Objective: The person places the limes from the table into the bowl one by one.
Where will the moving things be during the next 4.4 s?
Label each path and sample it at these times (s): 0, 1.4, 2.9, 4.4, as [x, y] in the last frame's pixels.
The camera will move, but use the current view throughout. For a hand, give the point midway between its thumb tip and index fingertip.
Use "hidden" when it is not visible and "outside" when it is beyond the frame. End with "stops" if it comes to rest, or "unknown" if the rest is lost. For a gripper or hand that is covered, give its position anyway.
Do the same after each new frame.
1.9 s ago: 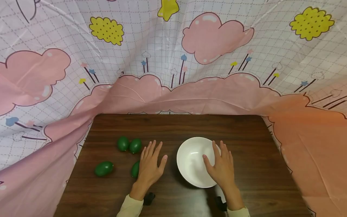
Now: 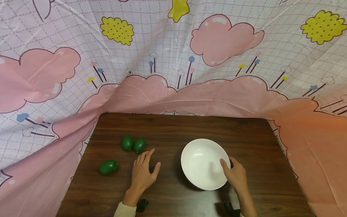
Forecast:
left hand: [160, 155] [149, 163] [148, 166] [151, 165]

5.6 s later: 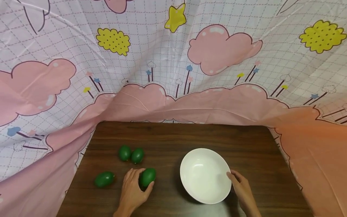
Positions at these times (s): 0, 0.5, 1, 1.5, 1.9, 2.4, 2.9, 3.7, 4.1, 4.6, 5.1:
green lime: [148, 177] [152, 176] [156, 174] [158, 173] [160, 172] [164, 171] [166, 170] [170, 169] [172, 168] [176, 168] [180, 167]
left hand: [153, 175] [157, 173] [160, 171] [162, 170] [165, 170] [168, 168] [170, 168] [175, 167] [177, 166] [179, 166] [183, 165]

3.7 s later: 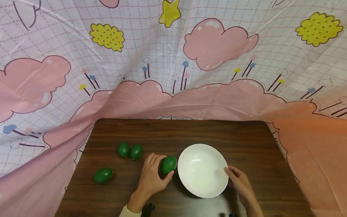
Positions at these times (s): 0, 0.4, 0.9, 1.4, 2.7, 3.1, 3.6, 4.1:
green lime: [169, 165] [170, 164] [173, 164] [178, 163] [186, 162] [188, 164] [189, 164] [197, 163]
left hand: [173, 163] [174, 162] [177, 162] [181, 161] [189, 162] [191, 163] stops

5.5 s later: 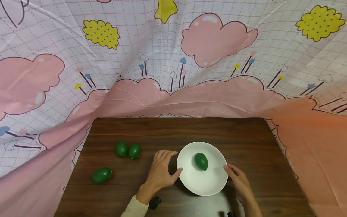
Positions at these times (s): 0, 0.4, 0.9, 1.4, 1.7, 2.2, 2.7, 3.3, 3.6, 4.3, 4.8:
left hand: [181, 159] [179, 160] [173, 160] [169, 159] [166, 159] [160, 160] [155, 163] [145, 161] [139, 161] [132, 160] [126, 160]

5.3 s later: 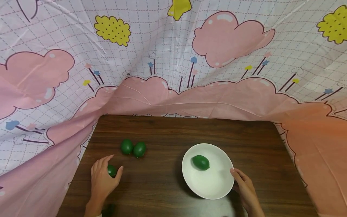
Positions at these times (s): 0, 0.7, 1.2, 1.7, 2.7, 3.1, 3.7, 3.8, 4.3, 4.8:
green lime: [108, 172] [108, 172] [107, 173] [110, 175] [114, 175] [118, 171] [131, 167] [133, 167] [138, 165] [143, 164]
left hand: [122, 161] [113, 166] [114, 169] [117, 170] [120, 171] [124, 168] [138, 164] [140, 163] [144, 161] [149, 161]

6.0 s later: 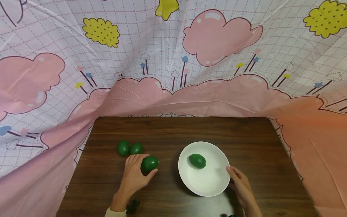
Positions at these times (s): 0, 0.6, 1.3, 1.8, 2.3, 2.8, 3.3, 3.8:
green lime: [150, 165] [155, 164] [161, 163] [164, 163] [168, 162] [172, 160] [177, 159] [182, 160]
left hand: [156, 161] [162, 161] [167, 161] [170, 161] [174, 160] [178, 158] [183, 158] [188, 159]

